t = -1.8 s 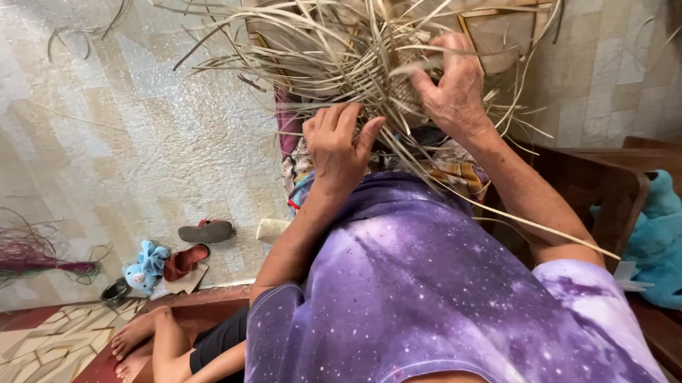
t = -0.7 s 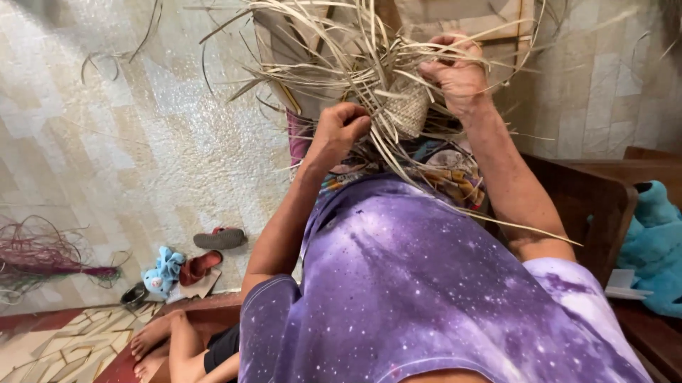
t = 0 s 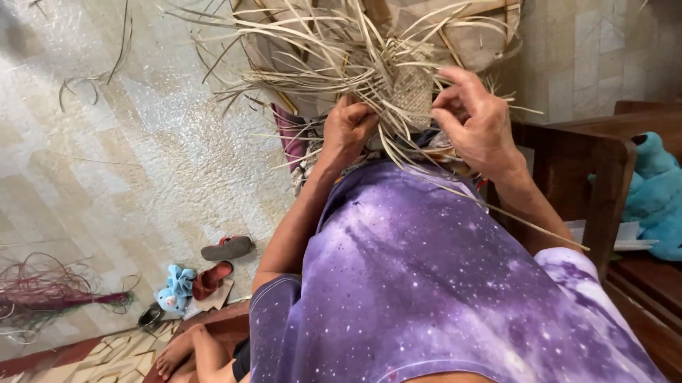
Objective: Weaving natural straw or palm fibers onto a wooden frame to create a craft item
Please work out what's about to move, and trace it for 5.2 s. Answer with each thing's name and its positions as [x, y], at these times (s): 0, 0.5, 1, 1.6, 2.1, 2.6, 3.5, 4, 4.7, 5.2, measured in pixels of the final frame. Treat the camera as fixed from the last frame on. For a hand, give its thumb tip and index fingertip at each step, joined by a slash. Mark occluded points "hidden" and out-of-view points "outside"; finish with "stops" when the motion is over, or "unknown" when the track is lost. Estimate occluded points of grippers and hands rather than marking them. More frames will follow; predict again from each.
partly woven straw piece with loose strands: [399, 85] [379, 63] outside [394, 24] [398, 34] [393, 41] [402, 51] [412, 57] [411, 52] [409, 50]
left hand: [380, 118]/[375, 123] [355, 103]/[355, 100] [341, 34]/[343, 33] [371, 61]/[371, 58] [370, 74]/[374, 78] [377, 90]/[380, 88] [391, 83]/[393, 82] [396, 84]/[396, 88] [394, 82]/[393, 85] [394, 88]/[392, 92]
right hand: [434, 110]/[438, 71] [404, 45]/[409, 25] outside outside [462, 54]/[479, 14] [390, 65]/[367, 51] [397, 103]/[398, 99] [413, 100]/[412, 102] [419, 85]/[405, 81] [405, 76]/[408, 81]

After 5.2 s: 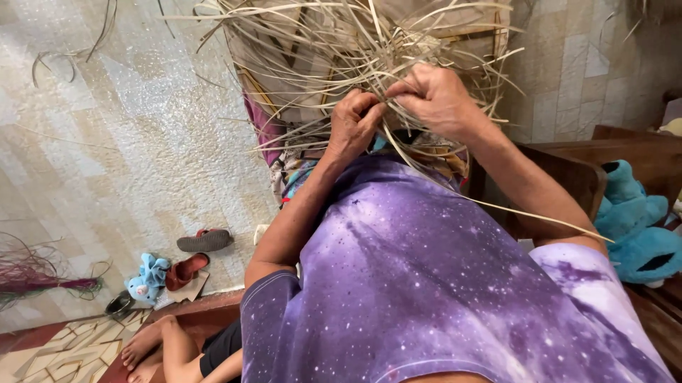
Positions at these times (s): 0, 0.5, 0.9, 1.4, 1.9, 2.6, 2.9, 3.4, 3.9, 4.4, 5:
partly woven straw piece with loose strands: [401, 72] [404, 74] [407, 76] [407, 76] [406, 75] [409, 75] [409, 81] [411, 82] [410, 83] [411, 83] [408, 88]
left hand: [384, 106]/[382, 109] [388, 101]/[390, 107] [388, 102]/[387, 110] [392, 109]/[387, 111] [390, 107]/[381, 120] [392, 101]/[386, 112] [390, 106]/[384, 119] [400, 110]/[394, 120] [398, 113]/[392, 118] [398, 113]/[393, 122] [395, 108]/[391, 117]
right hand: [395, 98]/[398, 104] [392, 121]/[394, 114] [404, 122]/[406, 115] [402, 102]/[388, 101] [395, 101]/[413, 109] [404, 124]/[405, 117] [413, 117]/[421, 114] [408, 118]/[408, 113] [409, 127]/[410, 120] [409, 107]/[396, 102] [406, 98]/[397, 81]

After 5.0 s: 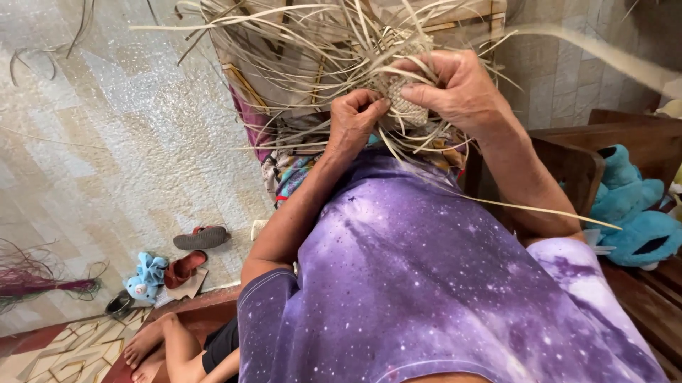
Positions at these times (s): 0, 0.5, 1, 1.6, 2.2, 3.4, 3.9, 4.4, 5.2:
partly woven straw piece with loose strands: [401, 81] [397, 78] [396, 84] [397, 79] [401, 69] [393, 79] [390, 79] [391, 75] [389, 72]
left hand: [388, 101]/[384, 111] [388, 107]/[377, 113] [385, 101]/[384, 110] [390, 99]/[373, 117] [392, 88]/[378, 107] [307, 55]/[283, 55] [358, 94]/[352, 86] [387, 103]/[370, 89] [378, 89]/[369, 93]
right hand: [399, 92]/[389, 74] [387, 93]/[384, 90] [388, 82]/[395, 85] [402, 109]/[402, 113] [445, 220]/[420, 186] [395, 133]/[411, 144] [391, 135]/[406, 145] [390, 133]/[404, 140] [384, 98]/[374, 84]

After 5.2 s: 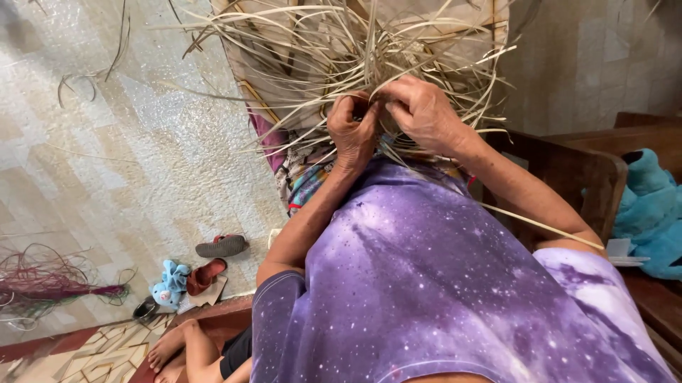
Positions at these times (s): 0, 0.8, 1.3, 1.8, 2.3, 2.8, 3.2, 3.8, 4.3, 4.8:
left hand: [378, 97]/[370, 101] [379, 92]/[370, 101] [353, 123]/[345, 133] [368, 106]/[361, 104] [366, 117]/[366, 117] [363, 120]/[369, 112] [366, 114]/[369, 109] [373, 115]/[374, 116] [375, 110]/[377, 109] [382, 117]/[380, 123]
right hand: [384, 105]/[373, 93] [344, 148]/[344, 147] [388, 107]/[391, 87] [377, 132]/[394, 120] [375, 136]/[393, 121] [356, 105]/[356, 105] [380, 134]/[383, 131] [388, 133]/[382, 126] [389, 127]/[385, 124] [385, 109]/[374, 103]

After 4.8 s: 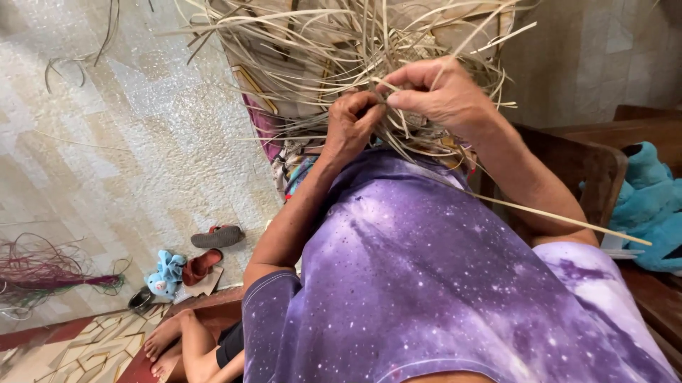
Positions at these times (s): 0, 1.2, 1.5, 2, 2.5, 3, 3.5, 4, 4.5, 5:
left hand: [384, 107]/[381, 113] [389, 100]/[386, 106] [388, 101]/[384, 105] [389, 104]/[383, 113] [394, 101]/[391, 108] [396, 102]/[393, 106] [392, 103]/[374, 117] [389, 104]/[381, 114] [389, 98]/[382, 110] [401, 106]/[393, 111]
right hand: [388, 99]/[376, 93] [397, 106]/[406, 100] [400, 122]/[399, 121] [412, 103]/[402, 98] [402, 116]/[413, 115] [412, 104]/[403, 95] [402, 94]/[397, 97] [395, 83]/[399, 81] [413, 118]/[415, 110] [411, 122]/[410, 118]

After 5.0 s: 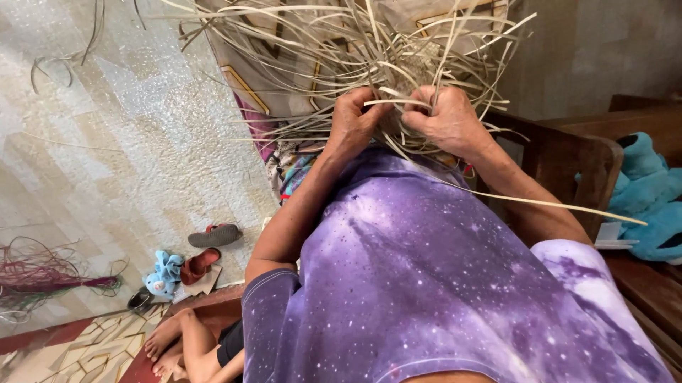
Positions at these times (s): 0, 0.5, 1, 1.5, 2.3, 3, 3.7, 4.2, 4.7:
partly woven straw piece with loose strands: [403, 79] [401, 80] [401, 82] [399, 85] [393, 81] [400, 77] [397, 86] [386, 90] [384, 88]
left hand: [395, 102]/[387, 107] [387, 106]/[379, 111] [387, 96]/[377, 111] [386, 94]/[382, 105] [387, 97]/[383, 108] [392, 89]/[379, 104] [313, 3]/[321, 8] [289, 78]/[275, 78] [373, 110]/[356, 126]
right hand: [406, 119]/[404, 115] [401, 94]/[387, 91] [405, 81]/[398, 82] [392, 91]/[396, 86] [396, 93]/[397, 95] [416, 220]/[384, 197] [418, 140]/[415, 147] [389, 139]/[402, 142] [386, 138]/[396, 141]

